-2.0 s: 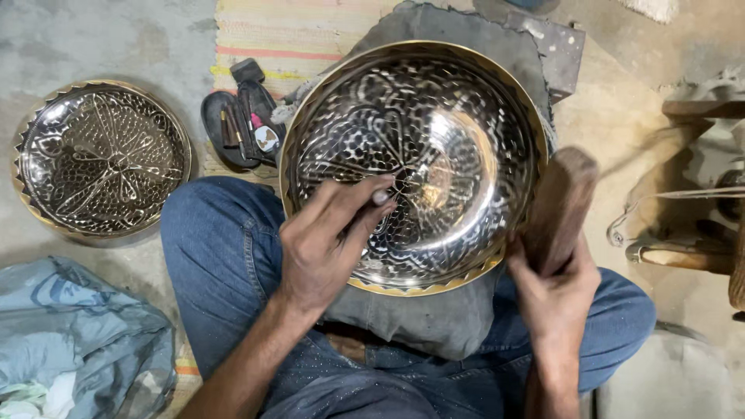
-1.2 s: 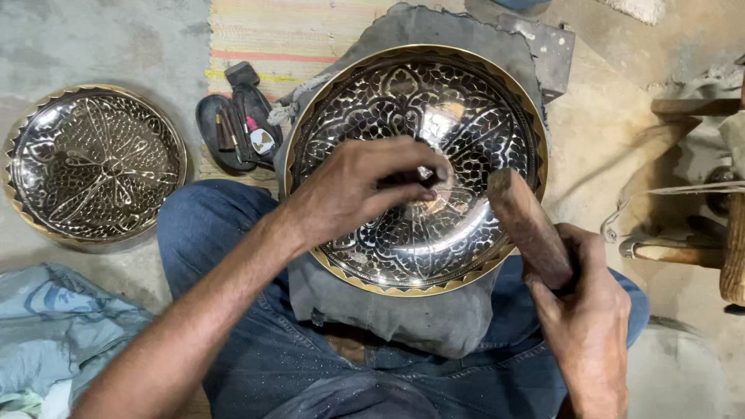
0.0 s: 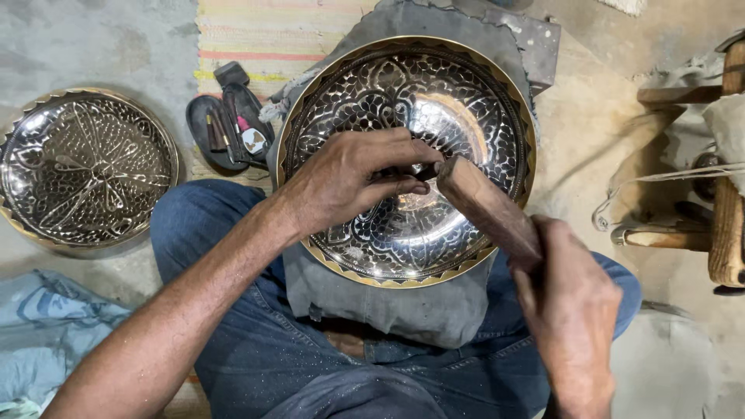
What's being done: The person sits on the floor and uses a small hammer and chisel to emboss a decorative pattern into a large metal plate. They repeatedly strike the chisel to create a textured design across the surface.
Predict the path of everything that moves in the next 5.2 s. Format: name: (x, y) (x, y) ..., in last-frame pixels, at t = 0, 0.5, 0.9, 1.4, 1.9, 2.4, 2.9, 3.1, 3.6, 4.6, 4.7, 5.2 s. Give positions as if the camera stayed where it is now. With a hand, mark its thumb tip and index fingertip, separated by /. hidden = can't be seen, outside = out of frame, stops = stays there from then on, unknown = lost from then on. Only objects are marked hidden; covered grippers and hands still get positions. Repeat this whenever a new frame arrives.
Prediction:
small metal chisel: (427, 171) (431, 173) (432, 174) (431, 176) (434, 178) (430, 179) (402, 160) (402, 160) (398, 166) (387, 171) (390, 172) (371, 178)
wooden block mallet: (492, 214) (522, 215) (529, 219) (488, 220) (527, 226) (491, 222) (487, 190) (500, 175) (482, 177) (484, 165) (488, 156) (465, 172)
left hand: (418, 195)/(437, 162) (419, 197)/(440, 165) (416, 198)/(441, 166) (416, 198)/(442, 166) (417, 200)/(447, 171) (416, 203)/(444, 173) (401, 182)/(411, 147) (402, 183)/(407, 147) (399, 181)/(406, 148) (387, 188)/(393, 157) (384, 188)/(391, 158) (383, 184)/(384, 155)
right hand: (515, 265)/(535, 228) (519, 258)/(553, 225) (517, 259)/(552, 226) (509, 271)/(531, 234) (516, 267)/(552, 236) (513, 276)/(533, 241) (525, 239)/(538, 188) (537, 200)/(556, 169) (530, 215)/(554, 187) (530, 201)/(555, 169) (529, 191)/(556, 173) (534, 189)/(554, 163)

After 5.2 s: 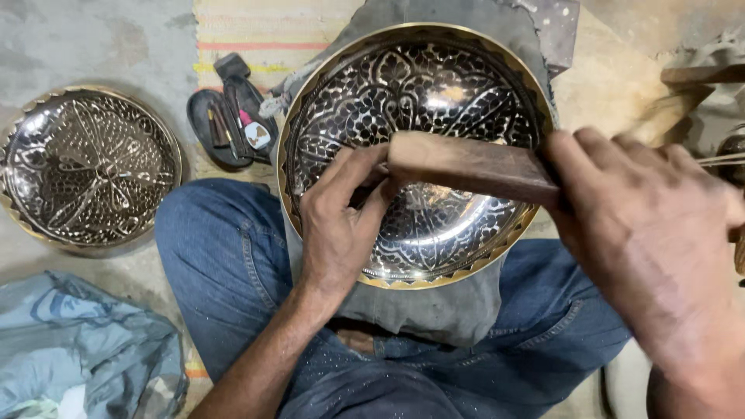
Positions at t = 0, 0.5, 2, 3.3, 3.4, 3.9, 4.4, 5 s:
small metal chisel: (378, 173) (394, 166) (394, 166) (396, 171) (390, 175) (396, 172) (399, 171) (395, 177)
wooden block mallet: (477, 166) (502, 146) (479, 153) (494, 161) (489, 169) (505, 143) (515, 144) (487, 176)
right hand: (551, 183)/(573, 157) (549, 184)/(578, 157) (547, 191)/(573, 165) (551, 199)/(577, 171) (546, 202)/(579, 178) (543, 201)/(578, 170) (544, 203)/(571, 164) (546, 196)/(564, 169)

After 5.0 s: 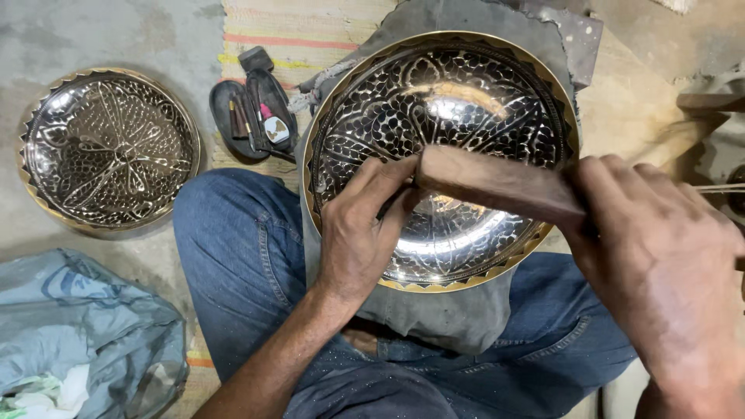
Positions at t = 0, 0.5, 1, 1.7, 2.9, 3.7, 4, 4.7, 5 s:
small metal chisel: (411, 180) (418, 176) (408, 182) (417, 178) (395, 187) (394, 189) (390, 193) (380, 202) (381, 201)
wooden block mallet: (504, 186) (536, 177) (501, 188) (527, 161) (487, 183) (490, 175) (471, 199) stops
left hand: (412, 192)/(416, 160) (414, 195)/(416, 162) (410, 193)/(417, 159) (411, 196)/(415, 166) (392, 202)/(392, 174) (394, 202)/(393, 179) (393, 204)/(396, 172) (388, 209)/(385, 185) (389, 210)/(387, 184)
right hand: (562, 210)/(582, 185) (555, 198)/(586, 167) (549, 212)/(581, 193) (543, 225)/(581, 191) (544, 213)/(571, 186) (525, 227)/(552, 189) (538, 234)/(550, 190) (538, 229)/(545, 189) (536, 226)/(551, 189)

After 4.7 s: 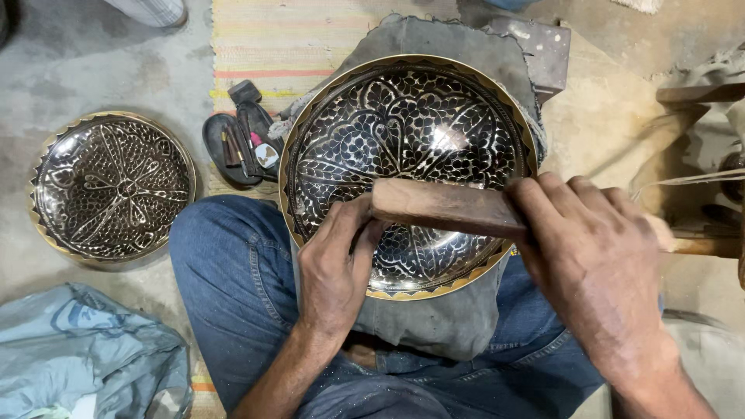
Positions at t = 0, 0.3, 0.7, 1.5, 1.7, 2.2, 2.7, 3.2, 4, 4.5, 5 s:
small metal chisel: (368, 216) (368, 215) (368, 215) (378, 210) (378, 209) (378, 212) (372, 221) (381, 214) (373, 218) (393, 218) (399, 214)
wooden block mallet: (453, 208) (453, 209) (450, 203) (469, 184) (465, 202) (468, 194) (453, 218) (471, 203) (462, 227) (511, 255) (488, 239)
left hand: (376, 222)/(371, 199) (377, 224)/(373, 199) (376, 222)/(372, 195) (380, 223)/(377, 194) (379, 223)/(379, 194) (377, 227)/(375, 200) (380, 227)/(377, 195) (382, 230)/(381, 196) (378, 232)/(375, 202) (399, 234)/(397, 203) (403, 230)/(403, 204)
right hand: (521, 231)/(521, 191) (519, 228)/(527, 191) (517, 217)/(527, 193) (514, 228)/(528, 195) (509, 228)/(529, 197) (505, 236)/(526, 203) (514, 242)/(521, 202) (507, 251)/(526, 215) (517, 259)/(523, 215) (527, 286)/(541, 256) (532, 286)/(540, 236)

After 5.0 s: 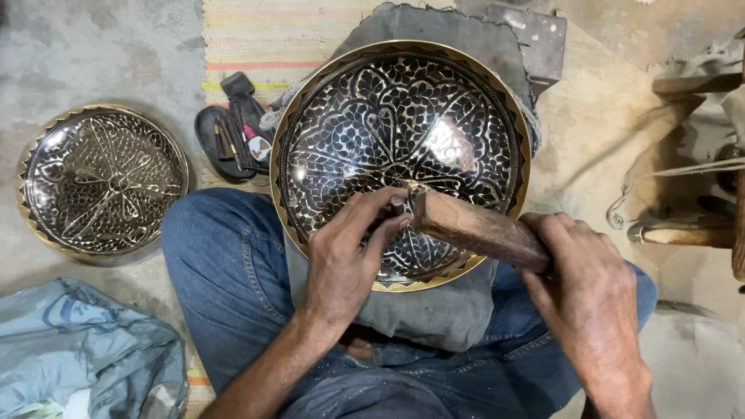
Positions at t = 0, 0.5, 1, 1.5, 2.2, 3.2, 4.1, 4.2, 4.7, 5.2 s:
small metal chisel: (393, 206) (386, 221) (395, 212) (398, 212) (396, 211) (389, 221) (395, 214) (395, 211) (379, 214) (430, 209)
wooden block mallet: (483, 230) (471, 221) (486, 199) (483, 198) (499, 183) (472, 219) (482, 220) (495, 205) (495, 215) (538, 190)
left hand: (398, 222)/(398, 195) (387, 228)/(393, 201) (395, 224)/(396, 201) (400, 226)/(395, 204) (396, 225)/(391, 199) (393, 227)/(392, 201) (394, 230)/(393, 204) (397, 229)/(394, 204) (390, 223)/(393, 200) (421, 226)/(431, 197)
right hand: (527, 277)/(534, 226) (527, 258)/(530, 205) (534, 218)/(559, 195) (533, 239)/(552, 206) (526, 235)/(552, 199) (533, 243)/(538, 205) (541, 253)/(548, 207) (549, 236)/(566, 206) (538, 254)/(554, 216) (506, 218)/(540, 203)

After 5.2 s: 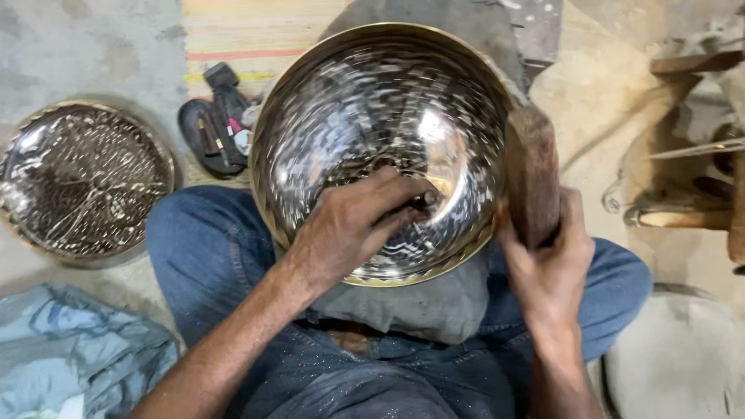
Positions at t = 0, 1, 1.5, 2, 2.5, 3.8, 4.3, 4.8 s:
small metal chisel: (424, 201) (421, 194) (423, 198) (428, 191) (426, 193) (434, 191) stops
wooden block mallet: (533, 178) (501, 208) (502, 216) (527, 204) (507, 207) (573, 206) (612, 203) (651, 204)
left hand: (415, 219)/(424, 189) (423, 214)/(431, 185) (425, 218)/(432, 188) (419, 215)/(428, 184) (421, 215)/(430, 184) (423, 214)/(440, 183) stops
right hand: (502, 208)/(536, 192) (543, 247)/(557, 212) (540, 250)/(555, 216) (543, 229)/(564, 205) (556, 249)/(568, 220) (538, 227)/(574, 217) (539, 219)/(569, 210) (559, 215)/(572, 213)

